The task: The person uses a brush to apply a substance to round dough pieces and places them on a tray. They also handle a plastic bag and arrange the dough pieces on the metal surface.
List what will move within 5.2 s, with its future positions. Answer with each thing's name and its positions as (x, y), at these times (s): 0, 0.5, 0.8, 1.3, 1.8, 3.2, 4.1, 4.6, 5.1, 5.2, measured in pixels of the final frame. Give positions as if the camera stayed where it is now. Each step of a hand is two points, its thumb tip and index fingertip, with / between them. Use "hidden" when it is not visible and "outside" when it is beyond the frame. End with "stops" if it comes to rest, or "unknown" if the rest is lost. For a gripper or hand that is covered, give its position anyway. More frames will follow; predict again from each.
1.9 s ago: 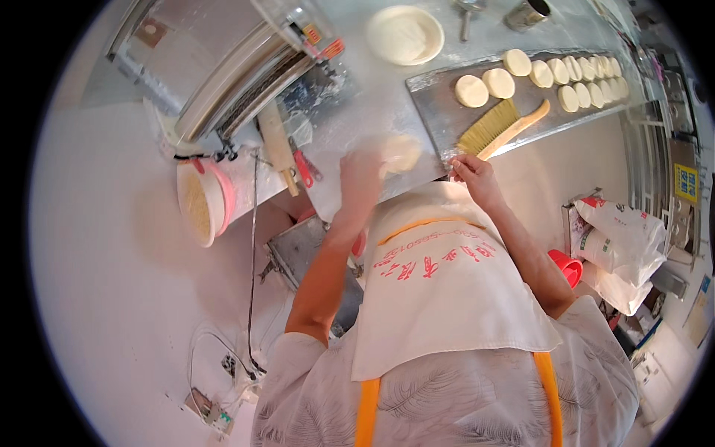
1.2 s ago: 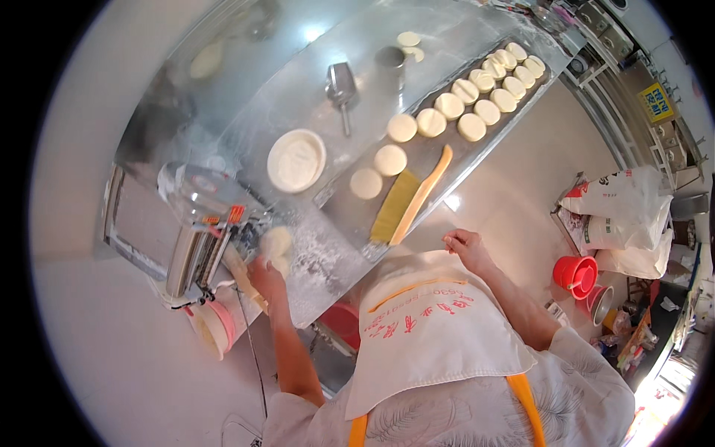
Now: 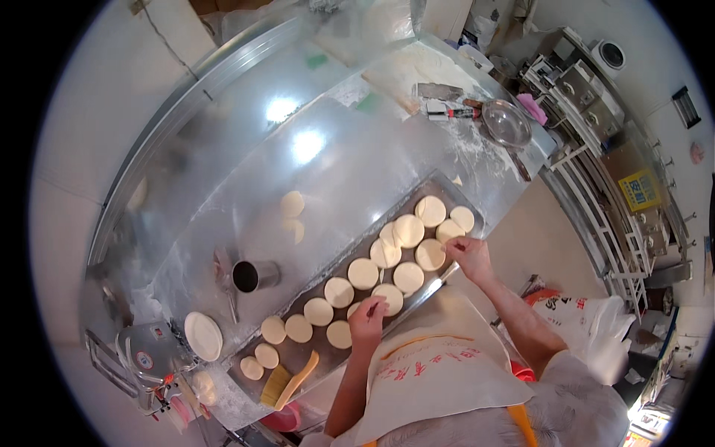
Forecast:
clear plastic bag: hidden (388, 31) (387, 29) (393, 25) (394, 19) (504, 208) (505, 244) (502, 226) stops
left hand: (381, 304)/(381, 300) (428, 331)/(428, 330) (450, 312)/(450, 311) (457, 295)/(456, 294) (457, 287)/(455, 286) (478, 221)/(452, 191) (467, 241)/(450, 224) (473, 254)/(455, 233) (455, 236)/(453, 224) (452, 235)/(454, 228)
right hand: (446, 244)/(448, 244) (391, 59)/(392, 54) (386, 48)/(384, 43) (390, 47)/(388, 44) (397, 39)/(398, 38) (499, 202)/(472, 189) (514, 213)/(492, 199) (501, 184)/(496, 180) (519, 194)/(512, 189) (521, 192)/(514, 188)

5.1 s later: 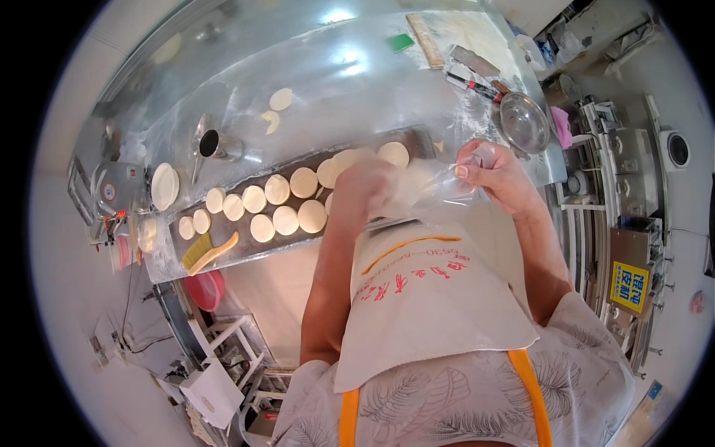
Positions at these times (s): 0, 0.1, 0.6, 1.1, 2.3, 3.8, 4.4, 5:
clear plastic bag: (427, 190) (423, 193) (434, 197) (440, 189) (441, 152) (423, 186) (392, 175) (410, 186)
left hand: (382, 181)/(389, 170) (383, 181)/(391, 177) (404, 187)/(412, 185) (415, 170)/(417, 170) (409, 143)/(407, 143) (388, 180)/(382, 175) (349, 180)/(351, 181) (375, 172)/(366, 175)
right hand: (460, 170)/(459, 163) (464, 170)/(463, 165) (473, 184)/(474, 180) (482, 167)/(477, 144) (555, 122)/(562, 127) (409, 172)/(414, 167) (437, 141)/(441, 140) (402, 159)/(389, 147)

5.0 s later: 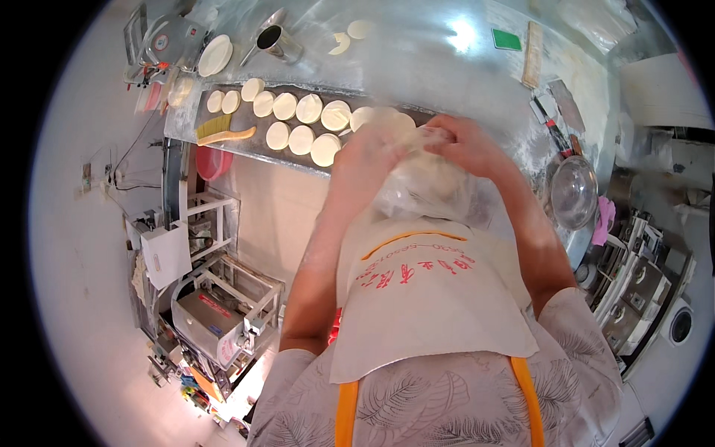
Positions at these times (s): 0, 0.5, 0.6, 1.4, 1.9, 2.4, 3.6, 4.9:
wooden brush with yellow bristles: (222, 132) (222, 132) (222, 132) (222, 132) (222, 132) (220, 132) (371, 31) (377, 41)
clear plastic bag: (422, 181) (397, 109) (374, 131) (255, 209) (210, 184) (187, 155) (209, 140) (196, 129)
left hand: (395, 148)/(386, 145) (320, 136)/(313, 129) (313, 148)/(305, 139) (250, 214)/(250, 216) (212, 187)/(218, 197) (179, 165)/(186, 170) (200, 144)/(197, 149) (206, 132)/(201, 122)
right hand: (431, 150)/(428, 132) (468, 96)/(466, 73) (444, 141)/(439, 120) (299, 178)/(300, 166) (240, 163)/(239, 146) (237, 138)/(237, 130) (373, 59)/(387, 59) (225, 135)/(219, 117)

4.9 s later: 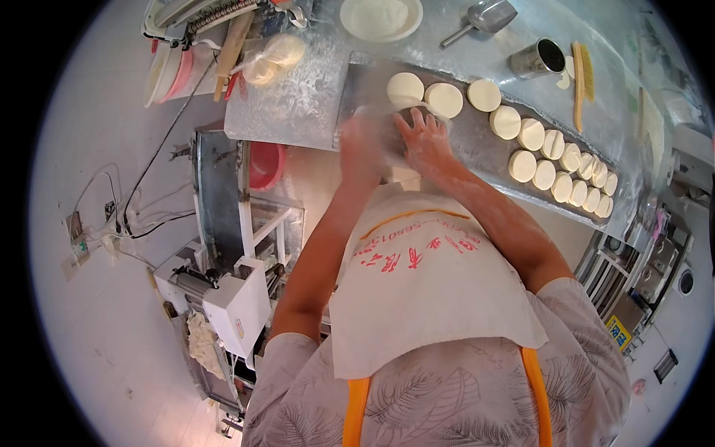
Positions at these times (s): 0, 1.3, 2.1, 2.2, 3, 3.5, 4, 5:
wooden brush with yellow bristles: (582, 82) (582, 82) (582, 82) (582, 82) (580, 81) (595, 81) (595, 162) (574, 129)
stack of round dough wrappers: (522, 165) (504, 171) (503, 158) (498, 155) (528, 156) (522, 158) (519, 115) (509, 128)
left hand: (377, 136)/(369, 118) (489, 194)/(485, 193) (491, 169)/(491, 154) (489, 166)/(489, 151) (526, 159)/(528, 140) (522, 156)/(522, 132) (521, 118)/(519, 92) (512, 127)/(512, 105)
right hand: (413, 145)/(400, 114) (515, 165)/(520, 165) (539, 179)/(530, 182) (539, 180)/(530, 183) (576, 120)/(578, 120) (601, 108)/(595, 110) (623, 215)/(607, 217) (615, 208)/(600, 202)

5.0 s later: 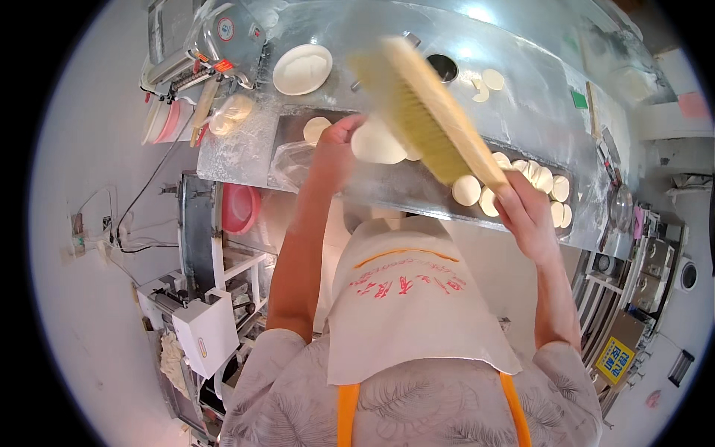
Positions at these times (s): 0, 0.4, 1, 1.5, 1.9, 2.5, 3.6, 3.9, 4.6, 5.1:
wooden brush with yellow bristles: (436, 121) (448, 130) (406, 145) (413, 166) (395, 149) (440, 167) (369, 140) (422, 163) (414, 146) (351, 145)
stack of round dough wrappers: (378, 141) (368, 134) (359, 130) (351, 127) (347, 138) (312, 152) (336, 154) (320, 147) (288, 178) (307, 159)
left hand: (376, 138)/(376, 120) (359, 135)/(363, 115) (360, 128)/(361, 113) (342, 128)/(339, 120) (337, 135)/(340, 122) (299, 154)/(302, 134) (324, 142)/(323, 125) (311, 145)/(311, 127) (308, 138)/(301, 133) (300, 133)/(310, 121)
right hand: (503, 185)/(492, 188) (508, 195)/(497, 203) (474, 202)/(471, 191) (480, 219)/(477, 212) (473, 203)/(470, 197) (498, 211)/(493, 210) (463, 199)/(457, 185) (492, 214)/(486, 207) (489, 199)/(478, 201) (444, 205)/(438, 195)

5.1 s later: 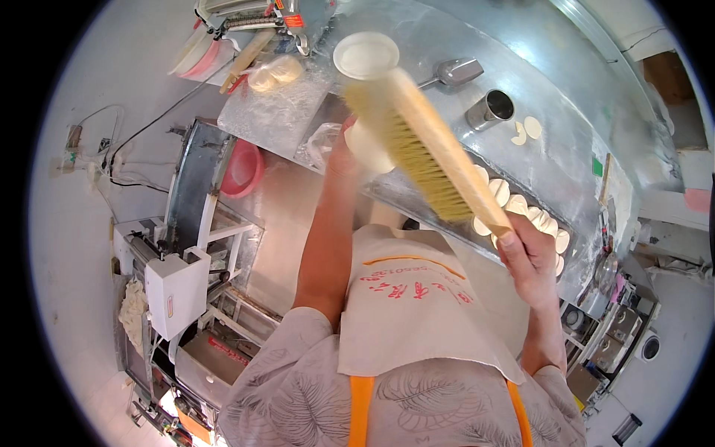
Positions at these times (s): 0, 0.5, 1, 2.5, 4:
wooden brush with yellow bristles: (428, 151) (420, 165) (464, 187) (477, 202) (556, 150)
stack of round dough wrappers: (369, 146) (363, 157) (327, 164) (387, 145) (463, 173)
left hand: (372, 118)/(385, 110) (358, 126)/(372, 116) (362, 139)/(357, 136) (380, 141)/(382, 130) (418, 151)/(423, 162)
right hand: (502, 233)/(493, 222) (495, 233)/(490, 224) (516, 241)/(505, 243) (525, 249)/(513, 251) (486, 155)/(464, 149)

